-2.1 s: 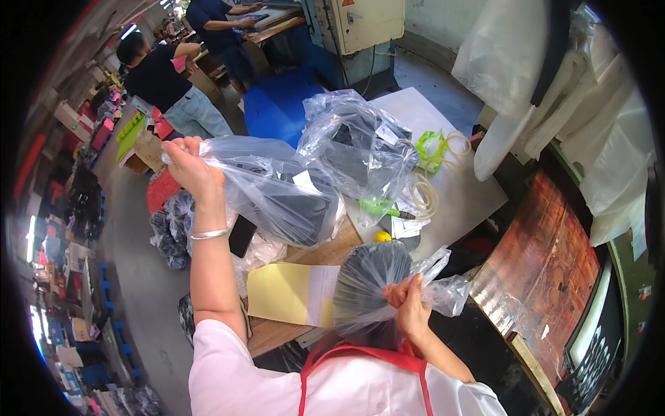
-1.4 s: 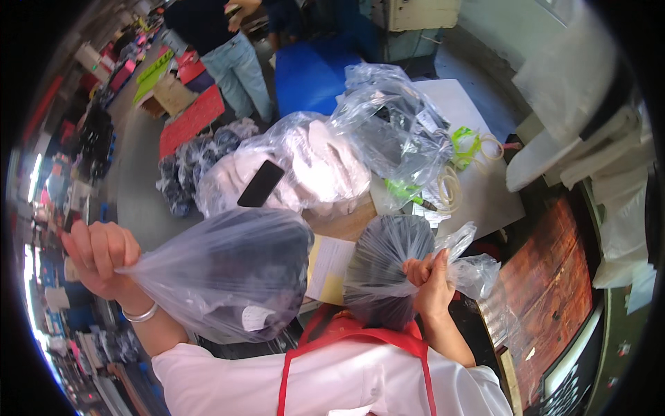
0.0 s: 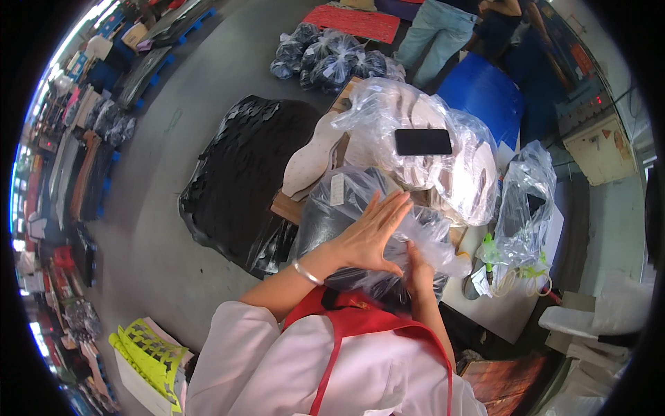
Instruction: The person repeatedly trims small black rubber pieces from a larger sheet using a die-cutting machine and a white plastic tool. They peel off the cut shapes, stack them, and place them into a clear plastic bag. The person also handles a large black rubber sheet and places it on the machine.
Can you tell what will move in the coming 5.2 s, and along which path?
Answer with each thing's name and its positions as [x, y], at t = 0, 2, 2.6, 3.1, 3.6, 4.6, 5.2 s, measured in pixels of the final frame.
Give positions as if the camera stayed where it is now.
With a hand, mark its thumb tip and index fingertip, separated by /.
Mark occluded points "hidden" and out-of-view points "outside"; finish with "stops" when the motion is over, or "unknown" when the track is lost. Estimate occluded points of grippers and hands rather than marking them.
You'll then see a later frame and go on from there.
clear bag of black pieces: [400, 265] [416, 268] [404, 267] [424, 248] [423, 260] stops
left hand: [404, 277]/[416, 211] [395, 234]/[395, 227] [408, 252]/[416, 237] [404, 241]/[406, 225] [394, 270]/[405, 258] [388, 232]/[393, 222] [404, 221]/[398, 214]
right hand: [408, 246]/[409, 236] [404, 241]/[410, 225] [409, 235]/[408, 228] [394, 230]/[396, 224] [409, 220]/[399, 219] [390, 240]/[405, 224] [400, 246]/[403, 228]

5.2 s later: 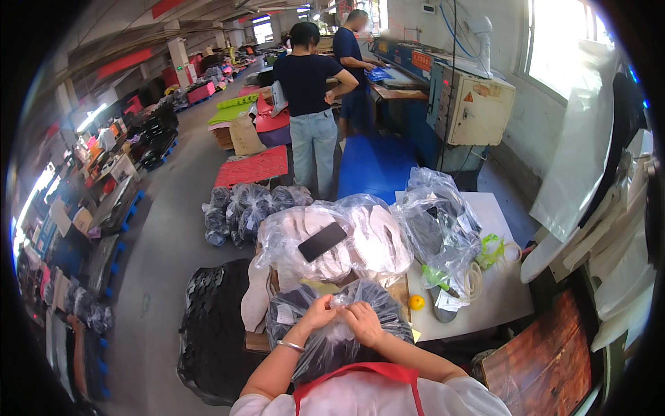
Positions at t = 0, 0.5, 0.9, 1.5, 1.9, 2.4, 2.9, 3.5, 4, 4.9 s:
clear bag of black pieces with white label: [296, 324] [303, 340] [308, 339] [298, 329] [315, 333] [319, 331] [306, 329] [296, 325] [224, 321] [216, 379]
clear bag of black pieces: [374, 317] [369, 314] [365, 318] [387, 309] [389, 304] [391, 304] [381, 314] [371, 332] [301, 337] [219, 347]
left hand: [343, 305]/[337, 303] [318, 295]/[317, 291] [316, 304]/[314, 295] [355, 308]/[353, 304] [369, 333]/[366, 328] [366, 319]/[364, 313] [359, 320]/[351, 317] [344, 330]/[335, 317] [238, 358]/[232, 345] [195, 362]/[192, 357]
right hand: [348, 324]/[339, 310] [365, 341]/[362, 336] [374, 330]/[369, 324] [354, 329]/[353, 319] [365, 324]/[369, 313] [371, 333]/[369, 315] [365, 333]/[361, 324] [425, 333]/[427, 334] [382, 317]/[383, 317] [267, 241]/[270, 225]

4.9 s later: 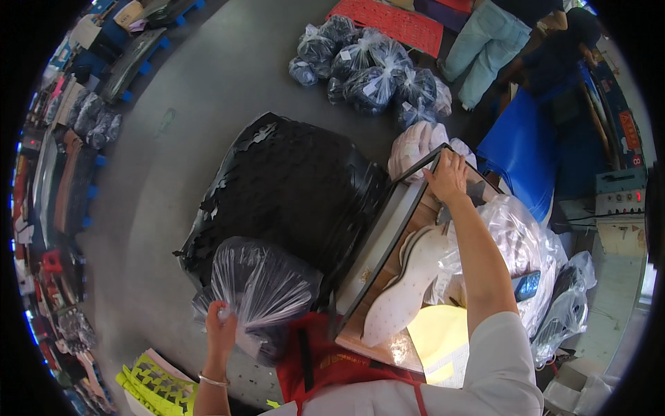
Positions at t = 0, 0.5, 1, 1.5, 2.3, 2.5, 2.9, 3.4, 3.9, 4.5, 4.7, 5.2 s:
clear bag of black pieces with white label: [253, 335] [288, 225] [336, 91] [349, 116] [349, 116] [349, 116] hidden hidden hidden hidden hidden hidden
clear bag of black pieces: [266, 281] [333, 175] [374, 119] [379, 133] [379, 133] [379, 133] hidden hidden hidden hidden hidden hidden
left hand: [231, 316]/[227, 308] [300, 167]/[298, 160] [361, 111]/[358, 104] [328, 180]/[330, 177] [302, 294]/[307, 287] [385, 369]/[397, 367] outside outside outside outside outside outside
right hand: [426, 172]/[443, 152] [424, 184]/[444, 156] [425, 186]/[442, 159] [423, 187]/[442, 159] [408, 339]/[409, 331] [422, 403]/[422, 398] outside outside outside outside outside outside

